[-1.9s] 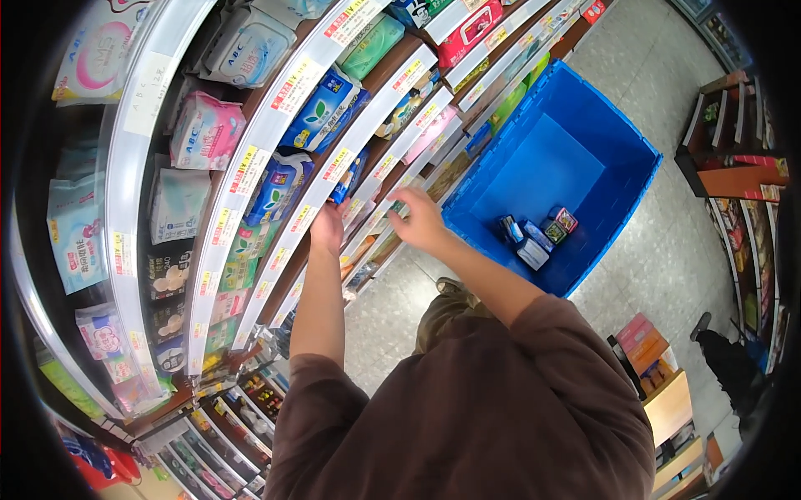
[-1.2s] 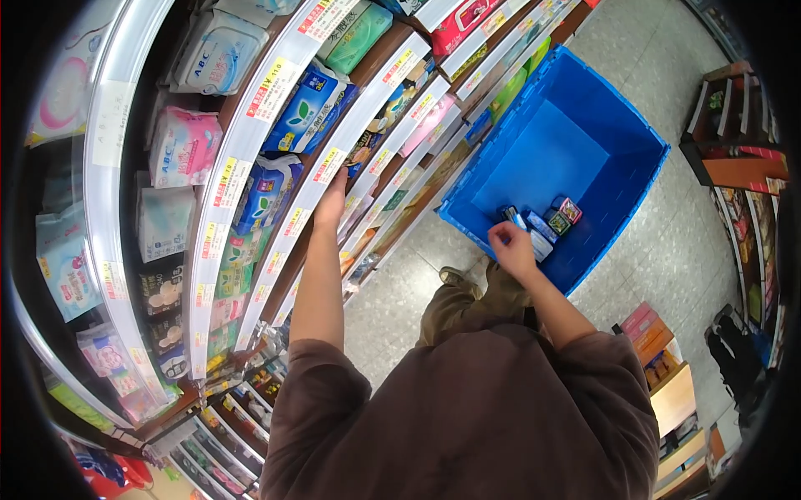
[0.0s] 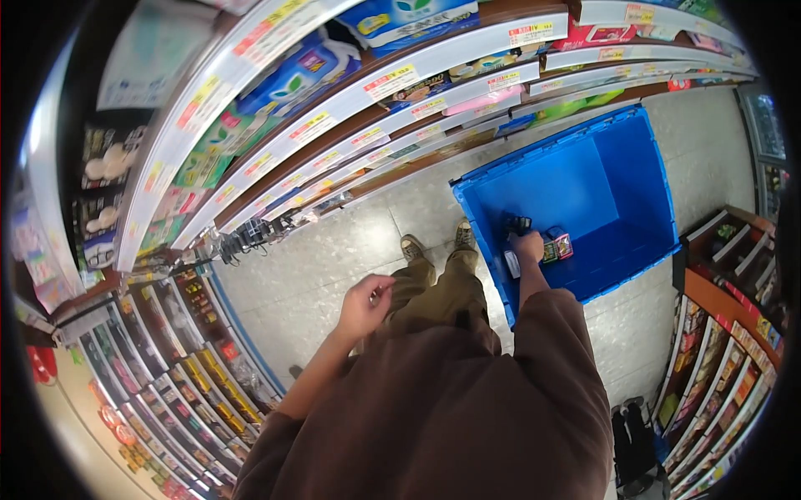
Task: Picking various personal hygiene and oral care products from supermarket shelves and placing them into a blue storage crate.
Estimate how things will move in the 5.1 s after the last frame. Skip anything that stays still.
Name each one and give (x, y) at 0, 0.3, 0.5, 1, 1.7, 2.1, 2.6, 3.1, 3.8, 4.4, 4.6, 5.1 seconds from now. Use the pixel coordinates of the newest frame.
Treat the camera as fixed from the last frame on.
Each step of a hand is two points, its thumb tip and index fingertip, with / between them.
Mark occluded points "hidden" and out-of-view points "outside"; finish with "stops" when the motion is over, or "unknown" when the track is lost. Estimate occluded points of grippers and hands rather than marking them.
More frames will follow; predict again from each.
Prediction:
black and blue 420 pad pack: (517, 226) (555, 213) (513, 230) (368, 276) (315, 180) (320, 147) (359, 120) (347, 120) (353, 123) stops
pink and black cartoon pack: (562, 246) (562, 246) (562, 246) (562, 246) (562, 246) (562, 246) (562, 246) (562, 246) (560, 240) (566, 212) (449, 221) (334, 264)
left hand: (390, 291)/(392, 282) (413, 270)/(414, 261) (412, 257)/(417, 246) (357, 270)/(363, 249) (302, 186)/(311, 184) (306, 137)/(303, 130) (335, 128)/(332, 120) (328, 142)/(325, 132) (399, 306)/(401, 297) (415, 275)/(418, 264) (395, 260)/(396, 243) (295, 268)/(308, 251)
right hand: (515, 235)/(528, 236) (568, 229)/(566, 234) (543, 240)/(540, 236) (431, 254)/(423, 246) (415, 223)/(415, 224) (469, 258)/(467, 259) (488, 264)/(487, 262) (566, 242)/(568, 242) (563, 240)/(571, 246) (580, 229)/(582, 230) (482, 232)/(472, 225) (359, 264)/(353, 260)

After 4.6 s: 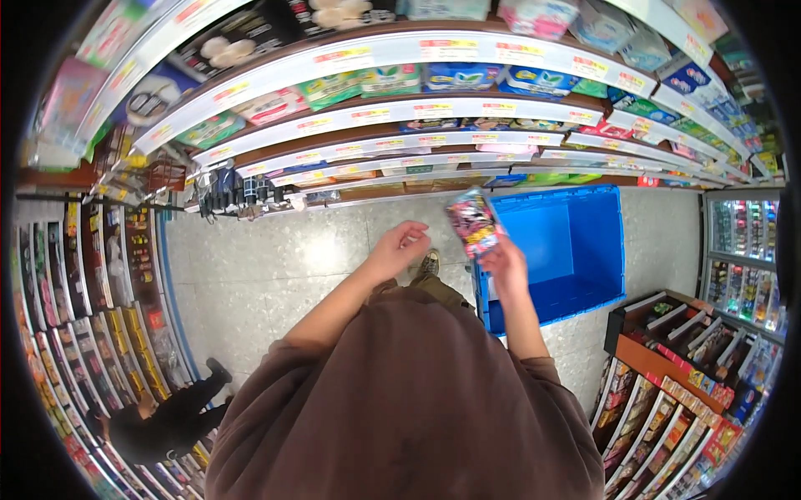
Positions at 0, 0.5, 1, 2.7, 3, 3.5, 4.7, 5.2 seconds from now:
pink and black cartoon pack: (476, 225) (372, 232) (372, 218) hidden hidden hidden hidden hidden
green and black cartoon pack: (514, 285) (514, 285) (514, 285) (514, 285) (514, 285) (514, 279) (336, 256) (318, 220)
left hand: (428, 243)/(428, 231) (338, 222)/(350, 213) (352, 225)/(367, 215) (344, 163)/(339, 153) (383, 300)/(384, 289) (394, 313)/(396, 303) (320, 250)/(334, 256) (323, 243)/(335, 234)
right hand: (503, 237)/(492, 233) (407, 233)/(393, 232) (393, 195)/(392, 203) (532, 285)/(532, 284) (516, 292)/(522, 283) (508, 284)/(518, 282) (371, 238)/(364, 227) (332, 220)/(336, 204)

